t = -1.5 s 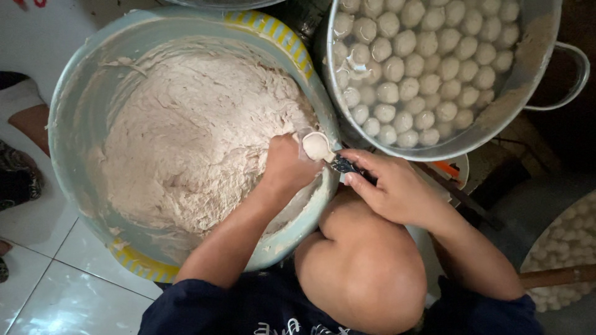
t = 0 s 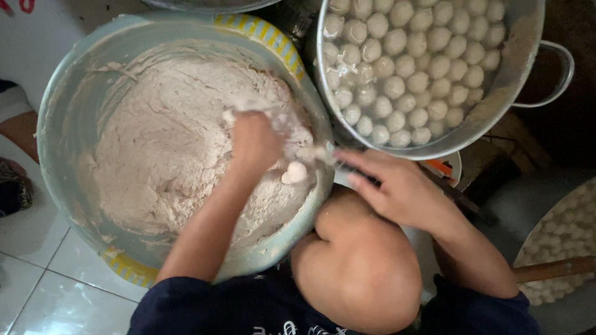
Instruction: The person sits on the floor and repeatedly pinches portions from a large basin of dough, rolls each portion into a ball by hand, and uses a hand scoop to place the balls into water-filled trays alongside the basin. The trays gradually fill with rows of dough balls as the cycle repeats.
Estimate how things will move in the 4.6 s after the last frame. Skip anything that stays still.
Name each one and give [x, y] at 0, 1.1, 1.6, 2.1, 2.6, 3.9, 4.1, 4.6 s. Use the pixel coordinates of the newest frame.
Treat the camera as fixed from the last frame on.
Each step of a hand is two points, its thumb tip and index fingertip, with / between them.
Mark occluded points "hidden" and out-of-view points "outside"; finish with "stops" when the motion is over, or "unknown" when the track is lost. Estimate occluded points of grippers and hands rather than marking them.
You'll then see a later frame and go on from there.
white scoop with black handle: [335, 158] [342, 154] [387, 109] [347, 150] [369, 131] [405, 112] [354, 152] [338, 172]
dough ball: hidden hidden hidden [313, 151] [355, 110] hidden hidden hidden
left hand: [290, 126]/[275, 130] [326, 155]/[317, 141] [310, 139]/[291, 136] [329, 151]/[316, 143] [314, 135]/[292, 145] [321, 134]/[312, 138] [331, 146]/[316, 144] [302, 114]/[263, 121]
right hand: [354, 178]/[342, 150] [355, 174]/[350, 147] [397, 131]/[400, 102] [360, 173]/[356, 143] [379, 157]/[376, 123] [402, 137]/[406, 107] [370, 174]/[365, 140] [355, 190]/[335, 162]

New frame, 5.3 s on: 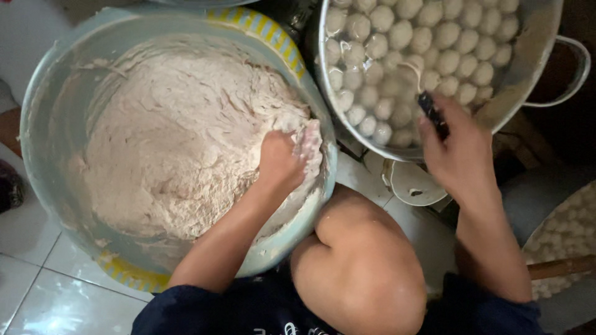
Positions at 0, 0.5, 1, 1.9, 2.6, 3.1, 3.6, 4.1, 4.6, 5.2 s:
white scoop with black handle: [423, 95] [344, 159] [372, 133] [356, 150] [387, 120] [346, 151] [343, 169] [396, 103] [402, 112] [401, 118]
dough ball: hidden [320, 150] [359, 114] hidden hidden hidden hidden hidden hidden hidden
dough ball: hidden hidden hidden [303, 146] [366, 103] hidden hidden hidden hidden hidden
dough ball: hidden hidden hidden hidden hidden [316, 144] [315, 161] hidden hidden hidden
left hand: [316, 147]/[316, 135] [331, 148]/[318, 145] [296, 135]/[285, 147] [322, 145]/[311, 138] [314, 127]/[293, 135] [326, 147]/[316, 138] [282, 136]/[270, 137] [307, 178]/[266, 171] [279, 119]/[268, 119] [141, 124]/[137, 112]
right hand: [421, 123]/[429, 98] [360, 182]/[353, 152] [382, 162]/[371, 133] [375, 170]/[374, 148] [398, 146]/[400, 115] [361, 177]/[355, 145] [366, 186]/[353, 156] [404, 124]/[413, 105] [413, 138]/[426, 115] [411, 141]/[431, 124]

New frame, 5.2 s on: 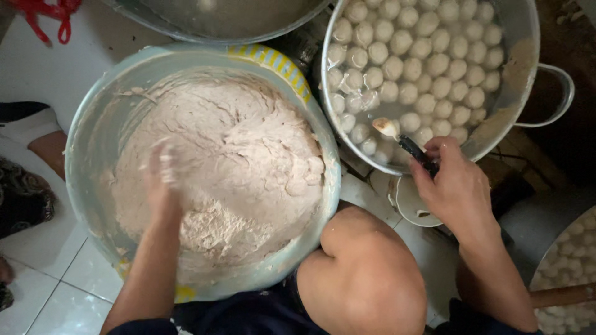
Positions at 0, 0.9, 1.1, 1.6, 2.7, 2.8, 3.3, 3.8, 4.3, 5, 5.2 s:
white scoop with black handle: [402, 140] [416, 131] [379, 164] [345, 181] [356, 184] [375, 164] [360, 173] [364, 171] [412, 127] [359, 177] [391, 147]
large mass of pale dough: [219, 172] [212, 167] [208, 163] stops
dough ball: hidden hidden [311, 164] [327, 168] hidden hidden hidden hidden hidden hidden hidden
dough ball: hidden hidden hidden hidden [337, 169] [360, 143] hidden hidden hidden hidden hidden
dough ball: hidden hidden hidden hidden hidden hidden [319, 172] [344, 156] hidden hidden hidden
dough ball: hidden hidden hidden hidden hidden hidden hidden hidden hidden [341, 163] [369, 136]
left hand: [167, 146]/[163, 136] [307, 151]/[301, 128] [332, 154]/[318, 159] [332, 170]/[318, 161] [327, 158]/[313, 161] [327, 156]/[309, 164] [335, 170]/[323, 164] [321, 153]/[282, 155] [336, 160]/[317, 162] [333, 168]/[313, 167] [332, 159]/[317, 164]
right hand: [412, 161]/[431, 146] [426, 157]/[434, 138] [391, 185]/[394, 166] [365, 200]/[352, 175] [376, 204]/[362, 178] [390, 190]/[381, 163] [376, 196]/[371, 164] [383, 189]/[368, 165] [418, 150]/[426, 130] [378, 195]/[368, 171] [405, 167]/[404, 141]

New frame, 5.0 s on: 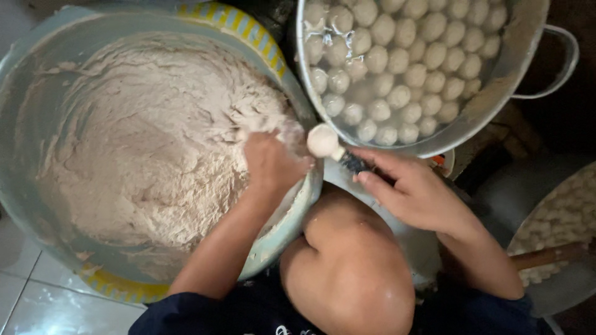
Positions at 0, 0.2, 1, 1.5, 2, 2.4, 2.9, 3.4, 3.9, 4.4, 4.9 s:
white scoop with black handle: [343, 156] [377, 121] [362, 143] [354, 153] [351, 153] [362, 102] [339, 154] [373, 115] [340, 157] [369, 114] [407, 92]
dough ball: [322, 141] [352, 110] hidden hidden hidden hidden hidden hidden hidden hidden hidden
dough ball: hidden hidden hidden [305, 155] [329, 140] hidden hidden hidden hidden hidden hidden
dough ball: hidden hidden hidden hidden hidden hidden [310, 148] [350, 104] hidden hidden hidden
dough ball: hidden hidden hidden hidden hidden hidden hidden hidden [309, 150] [352, 94] hidden
left hand: [314, 144]/[293, 144] [313, 135]/[296, 141] [319, 143]/[294, 135] [323, 146]/[306, 149] [304, 134]/[283, 124] [313, 136]/[298, 140] [324, 147]/[312, 142] [313, 134]/[296, 140] [323, 153]/[313, 145] [306, 157]/[273, 137] [313, 130]/[303, 134]
right hand: [363, 175]/[352, 149] [391, 144]/[391, 114] [376, 171]/[372, 138] [373, 174]/[370, 142] [372, 174]/[354, 150] [388, 128]/[386, 101] [358, 177]/[354, 149] [388, 140]/[387, 110] [358, 182]/[350, 150] [383, 147]/[379, 108] [402, 124]/[414, 103]

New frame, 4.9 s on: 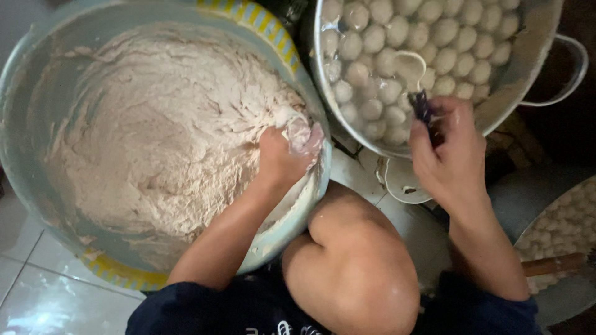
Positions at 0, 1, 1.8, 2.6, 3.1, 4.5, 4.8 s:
white scoop with black handle: [417, 94] [403, 99] [388, 103] [337, 159] [338, 171] [384, 115] [338, 157]
dough ball: hidden hidden hidden [312, 149] [304, 178] hidden hidden
dough ball: hidden hidden hidden hidden hidden [298, 146] [316, 148]
left hand: [321, 128]/[311, 132] [317, 128]/[307, 135] [291, 97]/[256, 102] [320, 158]/[312, 135] [299, 129]/[291, 124] [315, 137]/[307, 137] [322, 156]/[319, 141]
right hand: [411, 126]/[423, 106] [406, 128]/[410, 94] [391, 129]/[395, 97] [355, 182]/[348, 150] [364, 181]/[351, 151] [389, 147]/[384, 114] [357, 182]/[348, 152]

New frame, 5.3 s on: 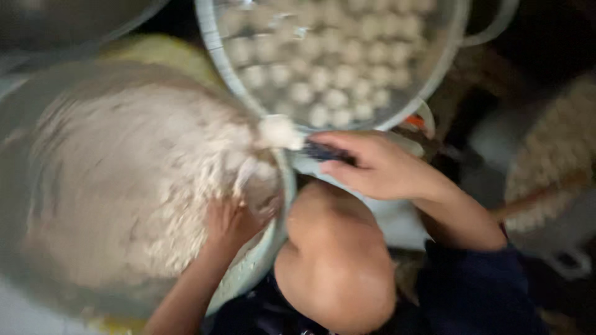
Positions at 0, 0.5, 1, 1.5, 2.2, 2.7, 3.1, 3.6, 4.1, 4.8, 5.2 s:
white scoop with black handle: [304, 144] [290, 119] [342, 88] [292, 161] [326, 113] [303, 153] [323, 89] [297, 158] [349, 69] [306, 148] [301, 143]
dough ball: hidden hidden hidden hidden [263, 152] [279, 146] [296, 87] hidden hidden hidden hidden
dough ball: hidden hidden hidden hidden hidden hidden hidden [279, 152] [324, 63] hidden hidden
dough ball: hidden hidden hidden hidden hidden hidden hidden hidden hidden [273, 156] [275, 133]
left hand: [272, 200]/[242, 170] [236, 162]/[210, 139] [267, 137]/[263, 142] [289, 154]/[277, 141] [276, 135]/[269, 144] [286, 150]/[266, 146] [276, 138]/[268, 142] [293, 150]/[284, 140] [284, 162]/[254, 172] [288, 146]/[273, 143] [282, 145]/[267, 143]
right hand: [319, 166]/[302, 137] [318, 145]/[306, 114] [355, 118]/[357, 97] [317, 177]/[299, 151] [344, 133]/[338, 104] [327, 169]/[310, 148] [344, 109]/[332, 76] [323, 174]/[302, 147] [368, 94]/[355, 57] [332, 166]/[315, 138] [326, 156]/[304, 136]

